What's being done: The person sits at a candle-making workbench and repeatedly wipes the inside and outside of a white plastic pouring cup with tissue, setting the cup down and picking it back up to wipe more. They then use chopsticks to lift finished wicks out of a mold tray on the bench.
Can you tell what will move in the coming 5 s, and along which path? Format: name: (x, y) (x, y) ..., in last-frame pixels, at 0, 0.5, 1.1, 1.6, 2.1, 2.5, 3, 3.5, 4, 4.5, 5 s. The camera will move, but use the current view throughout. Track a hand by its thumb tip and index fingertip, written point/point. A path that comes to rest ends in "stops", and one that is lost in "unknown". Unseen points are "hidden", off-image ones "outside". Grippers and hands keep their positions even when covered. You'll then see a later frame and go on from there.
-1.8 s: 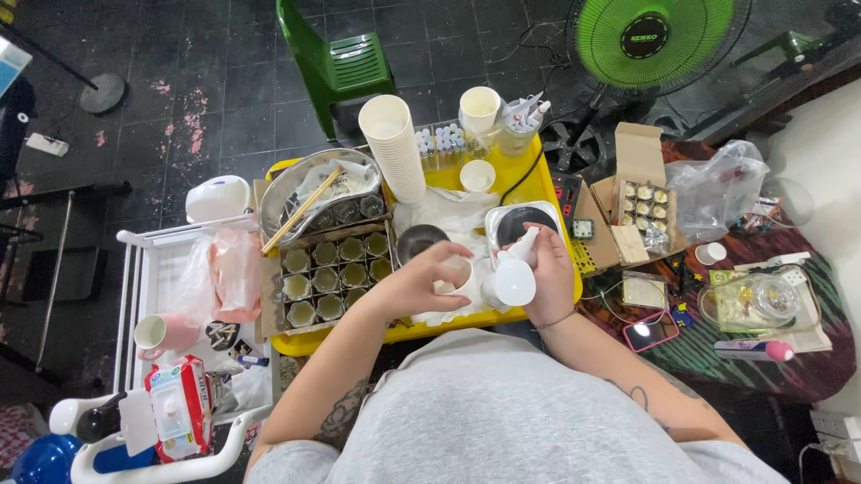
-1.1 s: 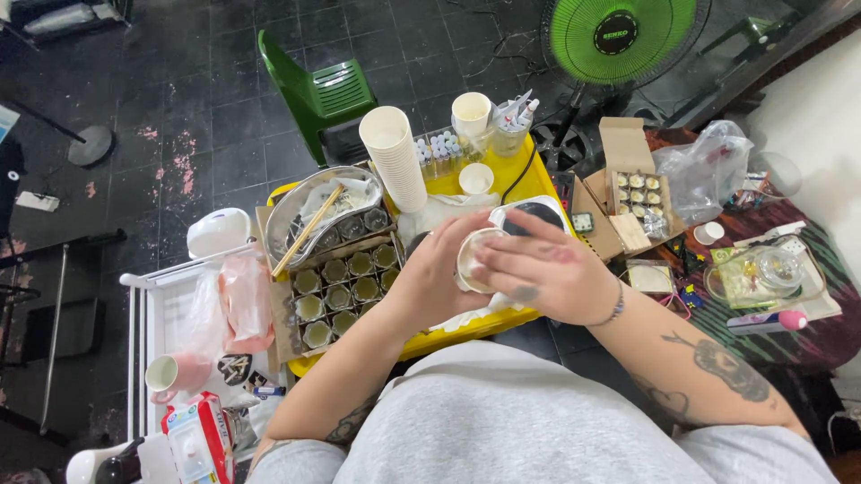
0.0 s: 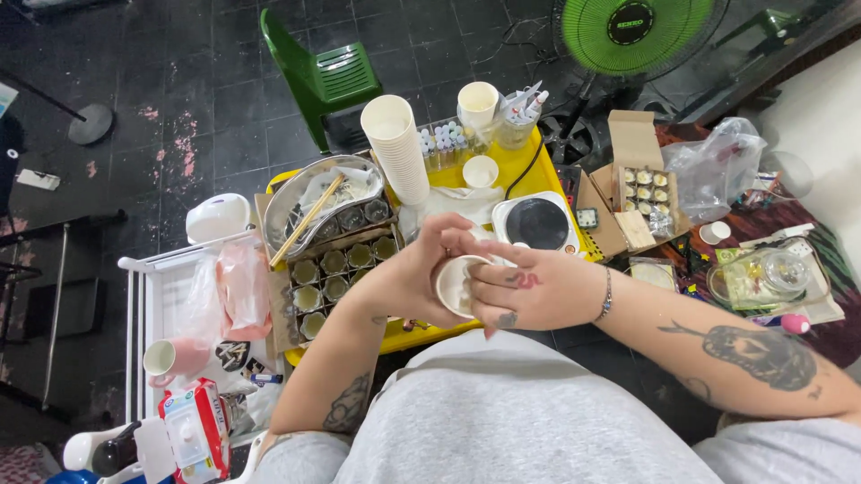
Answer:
white paper cup: (460, 285) (473, 223) (494, 206) (503, 248) (479, 238) (478, 277) (489, 277) (489, 265) (484, 266) (492, 256) (510, 250)
crumpled white tissue: (467, 285) (486, 269) (524, 238) (512, 256) (501, 274) (486, 279) (525, 290) (534, 276) (542, 264) (524, 255) (562, 263)
left hand: (466, 318)/(461, 220) (449, 232)/(462, 199) (505, 230)/(474, 186) (473, 213)/(515, 229) (438, 223)/(465, 212) (466, 232)/(495, 257) (467, 237)/(499, 255) (464, 238)/(493, 245) (450, 247)/(479, 233) (459, 244)/(487, 232) (491, 279)/(531, 265)
right hand: (491, 311)/(488, 297) (493, 269)/(473, 247) (515, 245)/(506, 217) (524, 264)/(510, 258) (495, 284)/(486, 258) (523, 282)/(493, 287) (529, 289)/(502, 288) (526, 286)/(504, 275) (559, 253)/(543, 240) (546, 283)/(521, 277) (584, 238)/(558, 228)

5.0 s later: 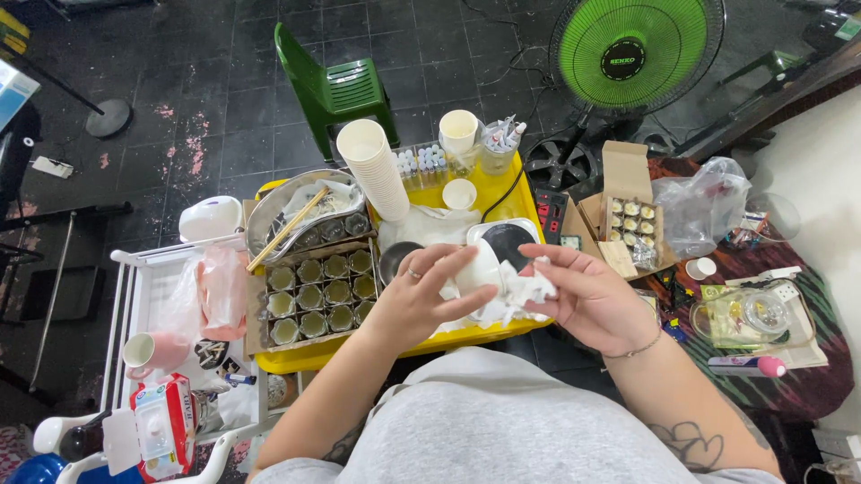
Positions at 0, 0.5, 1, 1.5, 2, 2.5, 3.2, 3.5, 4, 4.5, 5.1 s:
white paper cup: (474, 270) (353, 138) (362, 139) stops
white paper cup: (459, 195) (459, 195) (459, 195) (461, 189) (447, 186) (471, 188) (465, 284) (456, 288) (471, 289) (463, 286) (469, 275)
crumpled white tissue: (525, 288) (558, 280) (569, 285) (579, 311) (582, 314) (582, 281) (493, 314) hidden hidden hidden hidden
left hand: (454, 297)/(489, 287) (378, 164)/(341, 130) (406, 174)/(371, 139) (455, 212)/(462, 205) (460, 206)/(439, 200) (496, 213)/(472, 176) (484, 324)/(456, 249) (450, 287)/(460, 257) (488, 322)/(469, 282) (457, 272)/(464, 252) (479, 288)/(461, 246)
right hand: (546, 265)/(524, 252) (579, 257)/(566, 245) (591, 263)/(580, 254) (599, 289)/(589, 278) (600, 291)/(590, 281) (607, 257)/(605, 248) (494, 302)/(485, 301) (478, 310)/(469, 296) (487, 334)/(460, 300) (479, 326)/(473, 310) (475, 335)/(461, 291)

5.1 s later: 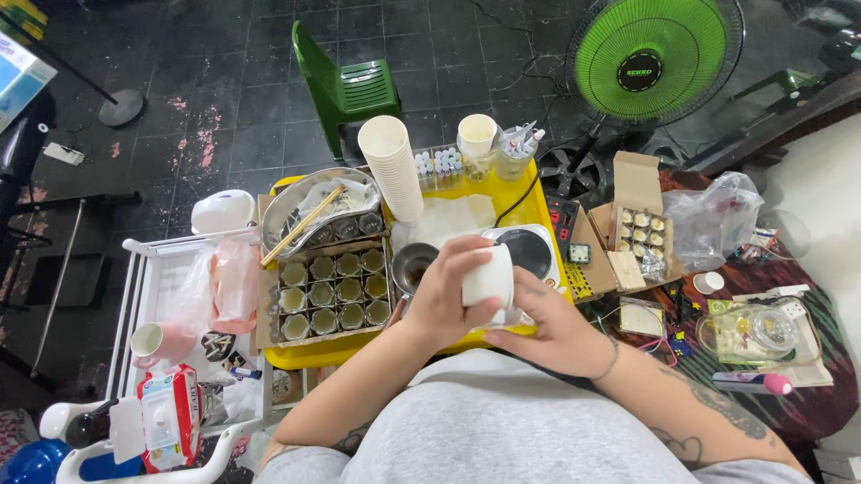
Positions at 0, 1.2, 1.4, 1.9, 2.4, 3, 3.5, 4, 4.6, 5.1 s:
white paper cup: (488, 278) (493, 288) (491, 276) (493, 286) (479, 264) (487, 296) (492, 255) (492, 267) (497, 274) (497, 295)
crumpled white tissue: hidden hidden (521, 287) (509, 290) (496, 293) (517, 259) (520, 284) (520, 274) (522, 304) (522, 261)
left hand: (497, 292)/(480, 249) (491, 272)/(503, 260) (496, 288)/(495, 249) (498, 304)/(488, 256) (477, 272)/(473, 242) (482, 285)/(488, 268) (475, 265)/(452, 233) (488, 282)/(486, 278) (491, 303)/(481, 301) (502, 335)/(503, 299)
right hand: (490, 339)/(478, 294) (522, 308)/(502, 304) (511, 299)/(505, 287) (512, 309)/(503, 303) (523, 296)/(508, 296) (524, 271)/(515, 259) (517, 292)/(523, 280) (525, 283)/(522, 271) (509, 308)/(504, 290) (520, 275)/(514, 255)

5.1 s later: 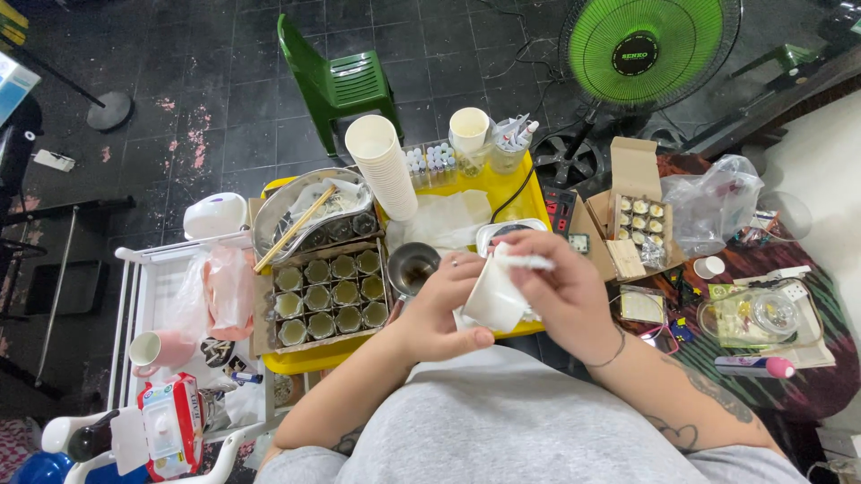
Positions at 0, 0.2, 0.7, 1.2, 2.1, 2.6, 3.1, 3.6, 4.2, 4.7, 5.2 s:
white paper cup: (495, 297) (482, 294) (511, 294) (355, 98) (355, 124) stops
crumpled white tissue: (519, 261) (501, 303) (524, 312) (536, 316) (518, 316) (519, 312) (529, 306) (541, 301) (576, 277) (672, 256) (519, 292)
left hand: (501, 338)/(501, 301) (503, 331)/(504, 302) (506, 351)/(500, 328) (383, 127)/(373, 115) (374, 192)/(349, 163) (379, 211)/(359, 185) (385, 220)/(369, 197) (388, 230)/(374, 205) (410, 244)/(393, 223) (388, 259)/(369, 240) (345, 270)/(331, 256)
right hand: (518, 275)/(512, 255) (503, 316)/(495, 304) (537, 276)/(513, 272) (534, 325)/(537, 314) (505, 316)/(518, 296) (508, 316)/(517, 307) (520, 314)/(540, 304) (528, 308)/(549, 299) (573, 285)/(579, 257) (679, 266)/(657, 238) (519, 305)/(511, 287)

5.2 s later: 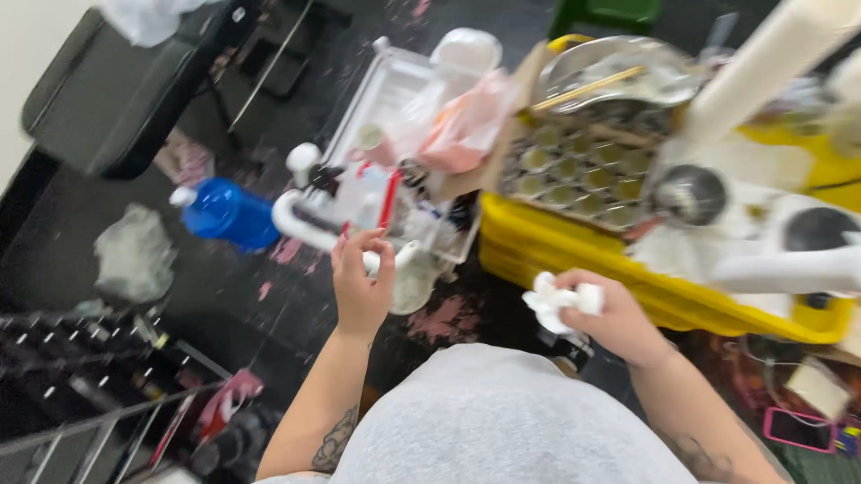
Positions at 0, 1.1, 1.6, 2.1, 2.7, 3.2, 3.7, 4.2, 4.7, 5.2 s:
crumpled white tissue: (561, 301) (437, 244) (448, 229) (432, 242) hidden hidden hidden hidden hidden hidden
white spray bottle: (794, 272) (794, 272) (794, 272) (794, 272) (794, 272) (794, 272) (794, 272) (446, 250) (349, 265) outside
left hand: (393, 252)/(382, 235) (334, 267)/(328, 257) (339, 259)/(333, 252) (327, 270)/(309, 251) (277, 285)/(266, 269) (214, 292)/(208, 284) (211, 290)/(209, 280) (217, 281)/(219, 272) (235, 304)/(195, 226) (83, 192)/(33, 179)
right hand: (560, 314)/(553, 295) (446, 257)/(448, 240) (458, 249)/(447, 237) (440, 262)/(437, 252) (429, 301)/(424, 302) (430, 296)/(429, 295) (387, 277)/(361, 257) (387, 264)/(374, 217) (196, 295)/(178, 222) (326, 279)/(336, 216)

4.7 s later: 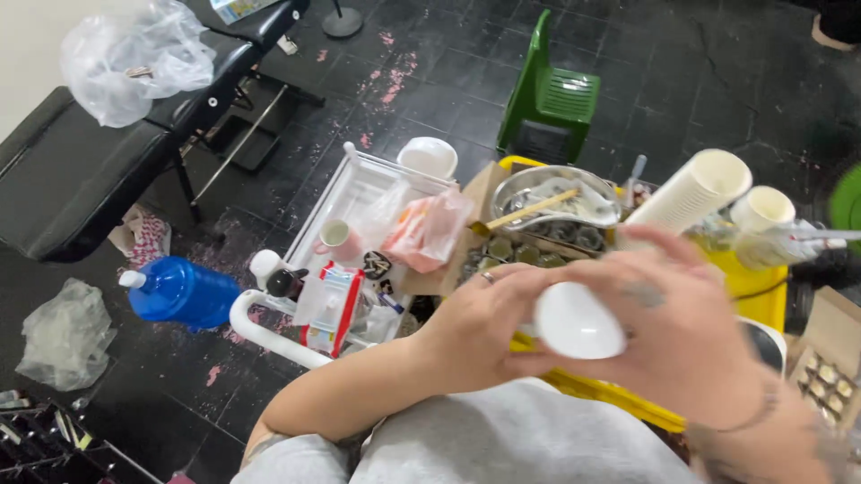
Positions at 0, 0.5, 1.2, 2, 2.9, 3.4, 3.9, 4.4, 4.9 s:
white spray bottle: (576, 320) (298, 177) (322, 190) (417, 212) stops
small metal pot with wooden handle: (650, 306) (650, 306) (650, 306) (650, 306) (650, 306) (665, 307) (683, 304) (703, 307) (734, 321)
left hand: (559, 360)/(558, 278) (342, 187)/(307, 166) (347, 208)/(324, 196) (341, 206)/(279, 210) (525, 248)/(520, 231) (621, 348)/(586, 336) (628, 352)/(603, 354) (666, 372)/(640, 372) (647, 300)/(625, 290)
right hand: (545, 348)/(568, 277) (586, 339)/(598, 274) (673, 415)/(690, 382) (677, 424)/(697, 404) (721, 412)/(715, 408) (727, 409)/(717, 400) (730, 417)/(720, 405) (734, 426)/(723, 415) (787, 346)/(812, 309)

